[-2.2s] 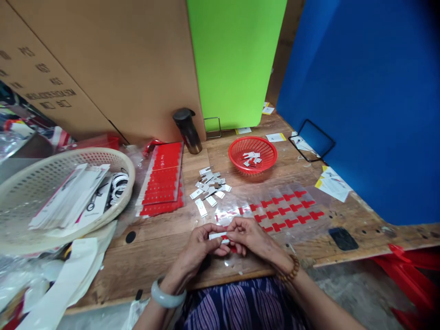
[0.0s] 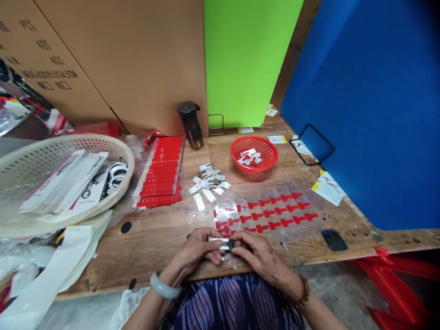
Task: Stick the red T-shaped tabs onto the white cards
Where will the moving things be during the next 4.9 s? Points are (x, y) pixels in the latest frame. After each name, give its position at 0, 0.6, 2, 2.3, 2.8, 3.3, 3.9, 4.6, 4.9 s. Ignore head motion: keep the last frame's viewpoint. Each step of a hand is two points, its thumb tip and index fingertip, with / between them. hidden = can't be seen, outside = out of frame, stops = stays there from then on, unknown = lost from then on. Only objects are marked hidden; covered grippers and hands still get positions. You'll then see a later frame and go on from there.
small white card: (221, 244) (216, 213) (219, 219) (219, 226) (220, 227) (221, 227) (219, 223) (216, 226) (216, 226)
left hand: (227, 242)/(222, 241) (219, 213)/(215, 211) (220, 224)/(219, 215) (221, 230)/(222, 221) (227, 232)/(224, 221) (228, 229)/(224, 222) (227, 227)/(221, 221) (225, 229)/(221, 224) (226, 231)/(221, 225)
right hand: (234, 248)/(230, 243) (230, 225)/(226, 229) (237, 222)/(241, 226) (235, 225)/(236, 228) (235, 228)/(236, 230) (234, 227)/(235, 231) stops

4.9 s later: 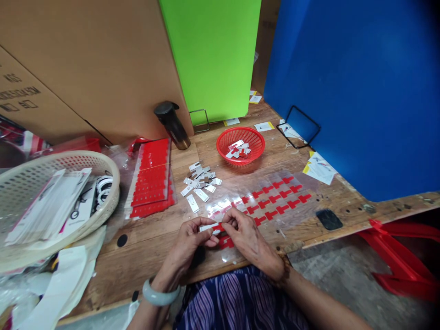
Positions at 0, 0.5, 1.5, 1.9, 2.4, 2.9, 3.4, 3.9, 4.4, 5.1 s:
small white card: (192, 204) (192, 204) (191, 200) (193, 203) (196, 210) (207, 230) (215, 230) (218, 221) stops
left hand: (219, 230)/(216, 224) (218, 230)/(215, 225) (194, 202)/(189, 201) (193, 205)/(192, 202) (195, 211)/(192, 214) (210, 223)/(208, 228) (215, 231)/(212, 228) (224, 220)/(218, 216) stops
right hand: (227, 224)/(226, 227) (230, 214)/(226, 212) (233, 164)/(236, 161) (222, 204)/(224, 200) (212, 216)/(210, 212) (210, 235)/(207, 225) (218, 232)/(217, 228) (234, 243)/(230, 245) (236, 249)/(227, 241) (233, 244)/(229, 246)

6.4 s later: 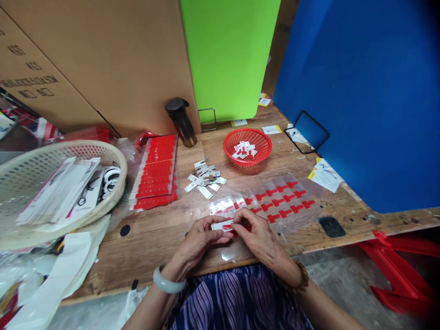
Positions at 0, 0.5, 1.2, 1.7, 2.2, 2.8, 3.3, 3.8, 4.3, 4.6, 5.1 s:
small white card: (222, 225) (222, 225) (220, 224) (218, 223) (217, 225) (217, 224) (218, 225) (220, 222) (221, 222) (225, 217) (212, 215)
red T-shaped tab: (228, 226) (227, 226) (226, 226) (224, 226) (224, 228) (224, 227) (224, 225) (225, 222) (226, 220) (226, 218) (239, 197)
left hand: (229, 232)/(227, 221) (229, 232)/(226, 221) (229, 227)/(226, 221) (226, 225)/(223, 220) (226, 227)/(223, 221) (225, 228)/(222, 221) (224, 226)/(223, 219) (224, 221)/(221, 213) (225, 218)/(221, 212) (221, 219)/(219, 211) (215, 219)/(210, 215)
right hand: (236, 224)/(235, 227) (235, 225)/(235, 226) (233, 224)/(233, 227) (233, 225)/(231, 230) (233, 224)/(231, 226) (233, 222)/(231, 225) (233, 223)/(231, 225) (237, 224)/(231, 229) (239, 224)/(230, 225) (236, 228)/(226, 230) (245, 204)/(247, 204)

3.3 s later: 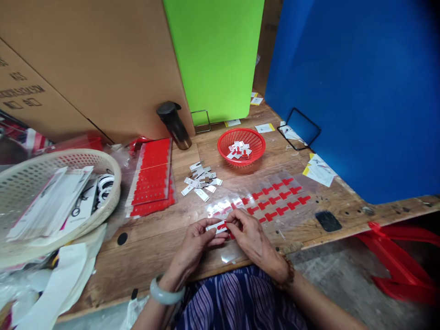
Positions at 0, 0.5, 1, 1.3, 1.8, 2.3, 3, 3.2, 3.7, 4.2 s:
small white card: (216, 227) (218, 224) (218, 224) (222, 218) (209, 217) (209, 222) (215, 223) stops
red T-shaped tab: (221, 226) (222, 224) (223, 222) (223, 219) (235, 197) (232, 200) (222, 197) (221, 205) (220, 226) (221, 225)
left hand: (222, 228)/(221, 221) (221, 223)/(218, 215) (222, 219)/(218, 214) (218, 221)/(216, 213) (211, 222)/(207, 217) (205, 231)/(208, 235) (220, 228)/(213, 217) (219, 224)/(213, 221) (214, 223)/(212, 220) (218, 223)/(216, 220)
right hand: (230, 224)/(228, 226) (234, 225)/(228, 230) (236, 224)/(227, 227) (233, 229)/(223, 231) (241, 204)/(243, 205) (237, 210)/(242, 208) (225, 219)/(229, 202) (227, 217)/(230, 207) (227, 222)/(229, 225) (228, 223)/(229, 226)

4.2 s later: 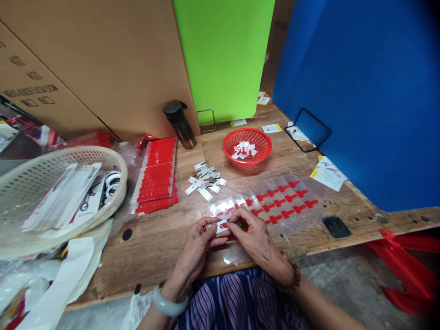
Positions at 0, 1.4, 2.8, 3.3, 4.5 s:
small white card: (219, 226) (217, 226) (214, 226) (214, 224) (212, 240)
red T-shaped tab: (224, 225) (222, 225) (222, 226) (222, 226) (219, 243)
left hand: (222, 224)/(220, 220) (225, 225)/(218, 220) (223, 226)/(215, 221) (223, 224)/(215, 220) (221, 236)/(219, 235)
right hand: (232, 224)/(233, 227) (230, 225)/(229, 229) (231, 222)/(228, 225) (228, 222)/(227, 221) (217, 236)/(225, 241)

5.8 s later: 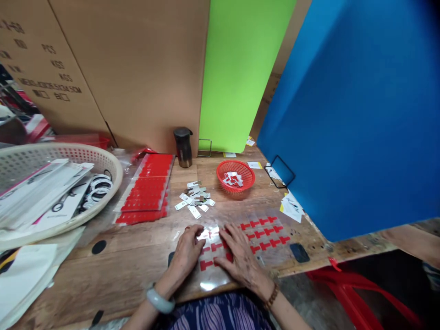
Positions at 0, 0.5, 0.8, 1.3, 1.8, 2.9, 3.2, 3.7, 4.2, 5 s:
small white card: hidden hidden hidden hidden hidden hidden hidden hidden (202, 213) (213, 238)
clear sheet of red tabs: (247, 242) (239, 247) (234, 244) (186, 275) (193, 235) (193, 245) (199, 247) stops
left hand: (202, 240)/(205, 229) (202, 239)/(200, 233) (187, 235)/(184, 237) (180, 261)/(186, 244) (159, 269)/(160, 265) (182, 257)/(178, 241) (203, 266)/(205, 242) (206, 266)/(208, 241) (198, 236)/(194, 226) (217, 240)/(215, 245)
right hand: (218, 260)/(219, 232) (201, 308)/(197, 279) (221, 281)/(209, 282) unknown

